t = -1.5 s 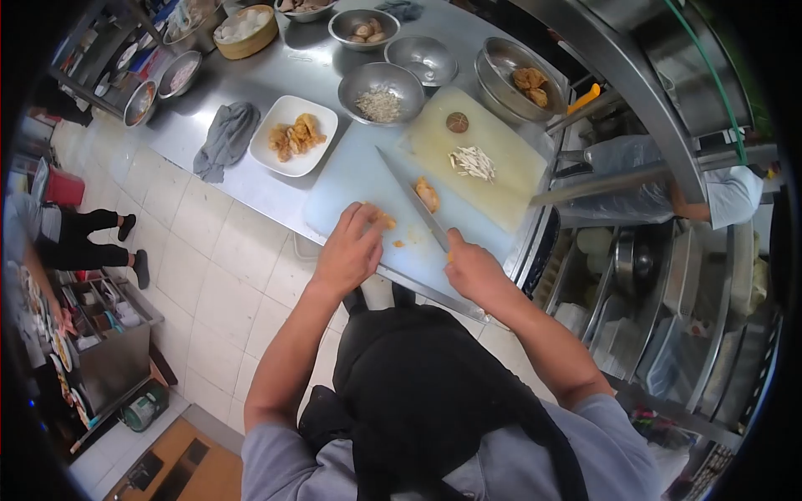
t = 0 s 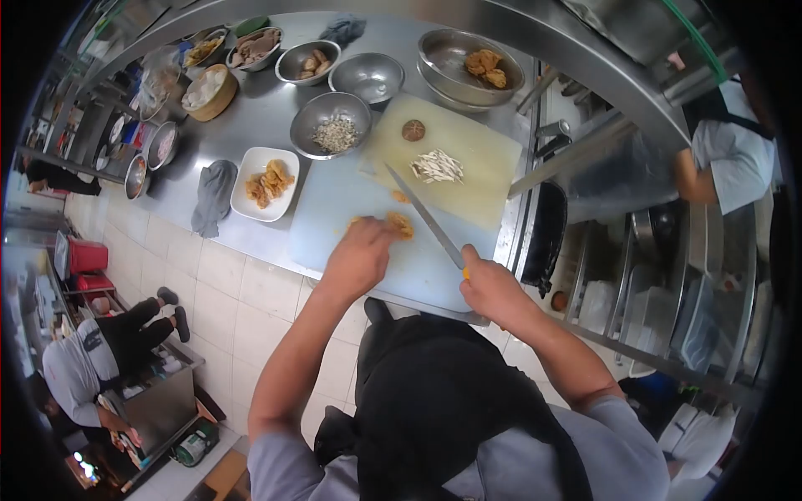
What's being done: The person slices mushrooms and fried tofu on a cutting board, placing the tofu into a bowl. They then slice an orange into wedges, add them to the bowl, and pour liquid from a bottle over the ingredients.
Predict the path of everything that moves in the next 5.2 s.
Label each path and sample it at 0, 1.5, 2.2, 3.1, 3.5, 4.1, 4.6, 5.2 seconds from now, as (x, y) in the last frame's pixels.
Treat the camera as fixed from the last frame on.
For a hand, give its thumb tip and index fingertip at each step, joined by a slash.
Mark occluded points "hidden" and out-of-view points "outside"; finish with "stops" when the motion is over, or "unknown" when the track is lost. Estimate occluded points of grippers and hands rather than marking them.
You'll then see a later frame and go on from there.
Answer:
yellow-handled knife: (440, 234) (455, 272) (327, 240) (405, 264) (386, 239) (407, 241) (407, 241) (432, 221)
fried tofu slices: (393, 225) (410, 233) (264, 185) hidden hidden hidden hidden hidden
small fried tofu end piece: (400, 197) (400, 197) (400, 197) (391, 193) (519, 419) hidden hidden hidden
large fried tofu piece: (481, 61) (481, 61) (481, 61) (481, 61) hidden hidden hidden (390, 224)
left hand: (384, 245)/(390, 236) (417, 249)/(394, 208) (280, 203)/(264, 175) (381, 196)/(378, 188) (528, 421)/(535, 387) (455, 75)/(448, 70) (450, 85)/(445, 74) (377, 230)/(368, 203)
right hand: (469, 281)/(472, 262) (484, 313)/(481, 287) (348, 264)/(349, 244) (437, 290)/(427, 274) (436, 285)/(429, 270) (436, 282)/(430, 260) (434, 280)/(428, 260) (448, 274)/(454, 253)

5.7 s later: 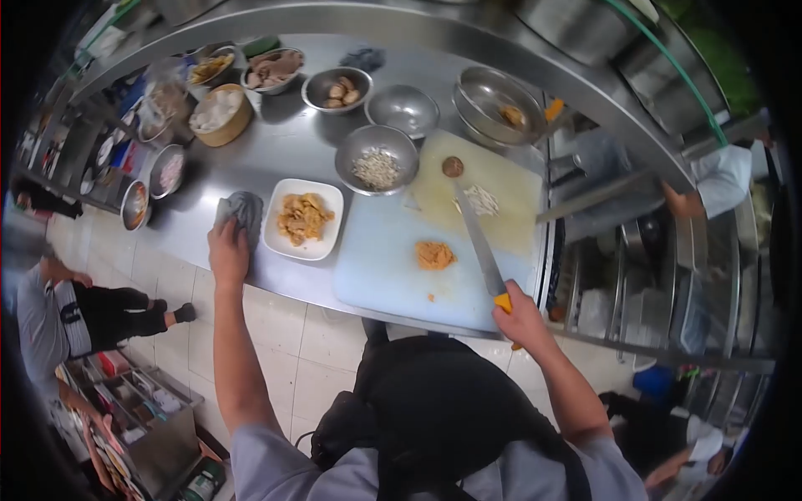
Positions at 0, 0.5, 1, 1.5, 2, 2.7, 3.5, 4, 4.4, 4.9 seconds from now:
yellow-handled knife: (485, 257) (478, 268) (472, 288) (463, 279) (459, 282) (470, 309) (455, 304) (485, 300) (474, 304) (376, 272)
large fried tofu piece: (434, 256) (437, 254) (433, 267) (431, 269) (426, 271) (427, 267) (428, 267) (427, 265) (436, 258) (303, 214)
left hand: (239, 231)/(234, 217) (444, 279)/(443, 260) (440, 287)/(448, 272) (437, 287)/(445, 273) (431, 290)/(440, 276) (428, 292)/(434, 280) (420, 295)/(425, 284) (427, 290)/(418, 265) (461, 265)/(449, 243) (318, 221)/(304, 208)
right hand: (499, 306)/(504, 288) (505, 313)/(507, 299) (506, 332)/(506, 318) (498, 327)/(496, 312) (493, 329)/(491, 315) (507, 347)/(504, 332) (497, 345)/(494, 330) (507, 344)/(506, 326) (490, 339)/(489, 315) (408, 305)/(407, 286)

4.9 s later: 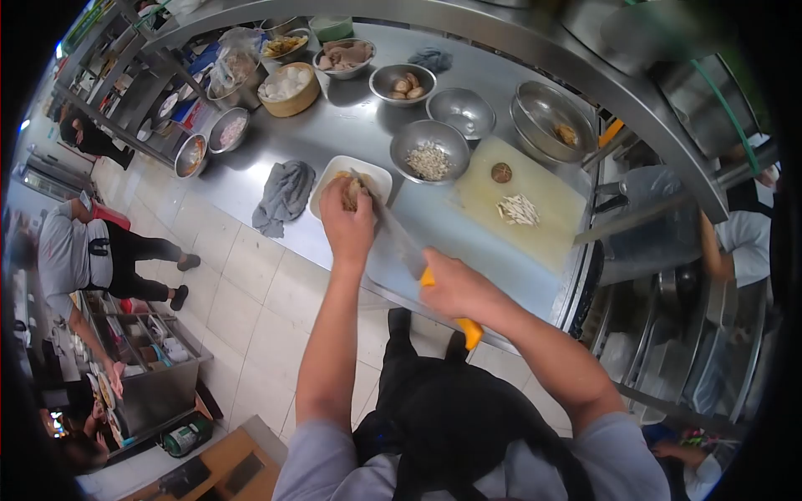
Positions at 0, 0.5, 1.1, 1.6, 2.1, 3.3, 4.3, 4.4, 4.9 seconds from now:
yellow-handled knife: (410, 253) (475, 281) (485, 282) (494, 287) (518, 294) (512, 301) (483, 283) (482, 290) (487, 294)
fried tofu piece: (565, 134) (565, 134) hidden hidden (468, 277) (535, 162) (351, 185) hidden hidden
fried tofu piece: hidden hidden hidden hidden hidden hidden (551, 115) (551, 115) (513, 187)
left hand: (364, 196)/(353, 181) (291, 196)/(288, 182) (540, 135)/(541, 125) (570, 141)/(570, 127) (455, 293)/(460, 268) (519, 162)/(514, 152) (362, 197)/(359, 182) (423, 164)/(422, 146) (553, 119)/(556, 110)
right hand: (433, 291)/(436, 274) (497, 326)/(501, 314) (503, 328)/(501, 309) (517, 327)/(506, 310) (533, 342)/(534, 326) (526, 348)/(529, 329) (502, 329)/(508, 314) (498, 334)/(503, 320) (498, 339)/(501, 326)

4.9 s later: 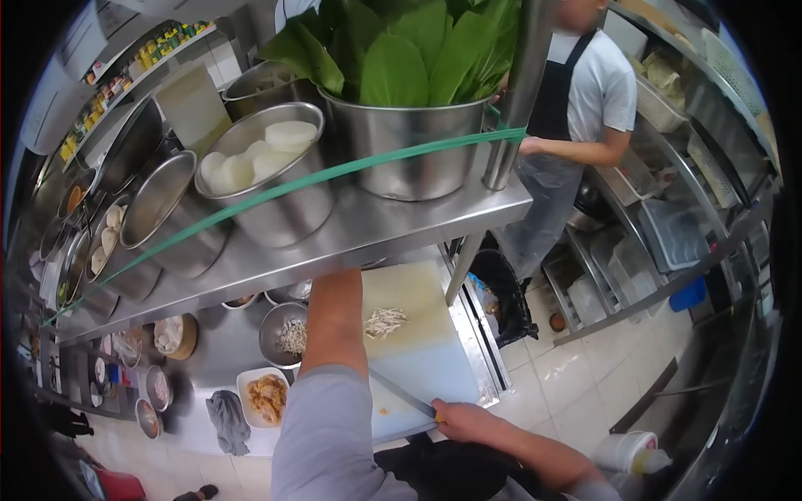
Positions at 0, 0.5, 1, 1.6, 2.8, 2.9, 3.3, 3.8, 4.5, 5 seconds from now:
yellow-handled knife: (409, 398) (422, 380) (423, 404) (381, 396) (382, 387) (389, 398) (388, 396) (389, 395) (383, 387) (420, 390)
fried tofu piece: (354, 323) (370, 399) (371, 395) (373, 402) hidden hidden hidden hidden hidden hidden
orange half: hidden hidden hidden hidden hidden hidden hidden hidden (25, 248) (330, 408)
left hand: (355, 226)/(354, 213) (363, 410)/(362, 395) (375, 410)/(373, 398) (369, 413)/(367, 403) (237, 430)/(228, 419) (238, 433)/(227, 420) (221, 429)/(211, 418) (66, 191)/(64, 182) unknown
right hand: (442, 421)/(440, 409) (466, 396)/(458, 384) (465, 419)/(457, 410) (432, 415)/(423, 405) (429, 416)/(426, 401) (430, 417)/(427, 403) (435, 410)/(429, 401) (423, 408)/(424, 402) (420, 412)/(420, 404) (454, 420)/(452, 407)

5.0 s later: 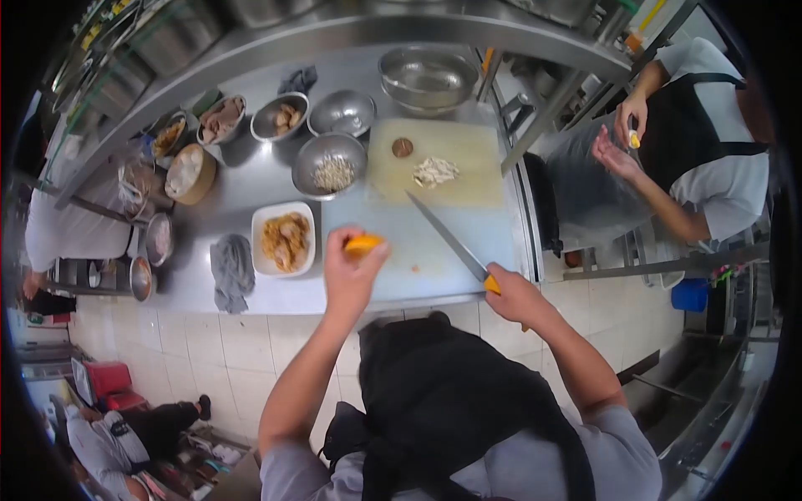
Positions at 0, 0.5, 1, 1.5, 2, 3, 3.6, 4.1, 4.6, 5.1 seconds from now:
yellow-handled knife: (460, 250) (441, 273) (406, 261) (468, 270) (477, 301) (451, 292) (462, 302) (435, 269) (480, 320) (487, 310)
orange half: (363, 245) (395, 253) (395, 249) (353, 232) stops
orange wedge: hidden hidden hidden (409, 239) (401, 245) (420, 252) (418, 250) (419, 251) (410, 239) (401, 228)
left hand: (375, 252)/(362, 243) (388, 275)/(390, 262) (394, 267)/(394, 254) (401, 250)/(403, 237) (400, 259)/(398, 248) (416, 267)/(422, 255) (417, 267)/(421, 256) (417, 267)/(421, 255) (418, 250)/(430, 240) (427, 271)/(428, 254)
right hand: (490, 293)/(489, 278) (486, 315)/(484, 302) (445, 304)/(440, 287) (492, 325)/(497, 308) (507, 349)/(506, 330) (483, 346)/(484, 333) (493, 356)/(494, 341) (468, 323)/(468, 307) (508, 380)/(512, 366) (511, 361)/(517, 349)

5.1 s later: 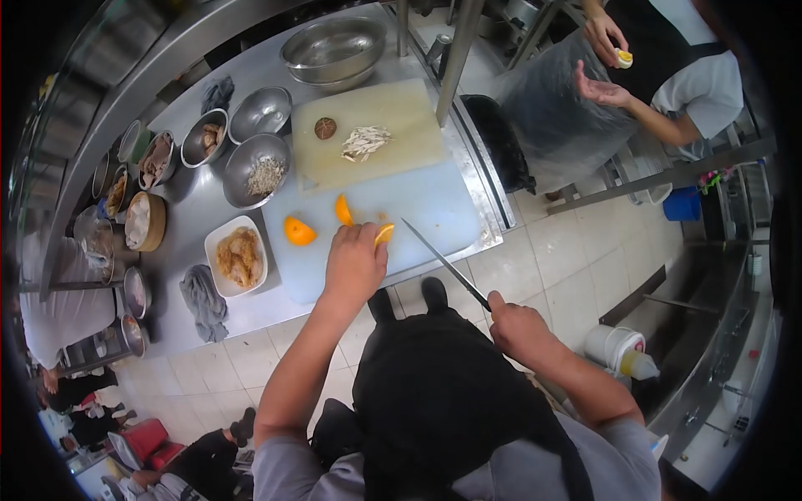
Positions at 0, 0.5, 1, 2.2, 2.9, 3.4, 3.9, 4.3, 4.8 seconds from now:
yellow-handled knife: (457, 274) (436, 274) (444, 240) (456, 251) (465, 238) (453, 242) (460, 242) (455, 234) (436, 212)
small orange slice: (382, 234) (369, 242) (325, 262) (200, 265) (202, 273) (203, 279) (203, 279) (203, 279) hidden
small orange slice: hidden (387, 233) (387, 233) (387, 233) (243, 226) (215, 236) (245, 255) (245, 255) hidden
left hand: (379, 249)/(376, 231) (380, 252)/(374, 239) (345, 255)/(336, 241) (226, 247)/(224, 241) (258, 232)/(251, 228) (220, 238)/(217, 236) (325, 254)/(325, 245) (384, 246)/(381, 239) (151, 370)/(161, 349)
right hand: (497, 323)/(500, 309) (487, 317)/(482, 301) (484, 300)/(485, 276) (485, 305)/(489, 284) (496, 297)/(498, 273) (485, 301)/(490, 281) (495, 295)/(497, 278) (490, 284)/(491, 266) (486, 241)/(480, 226)

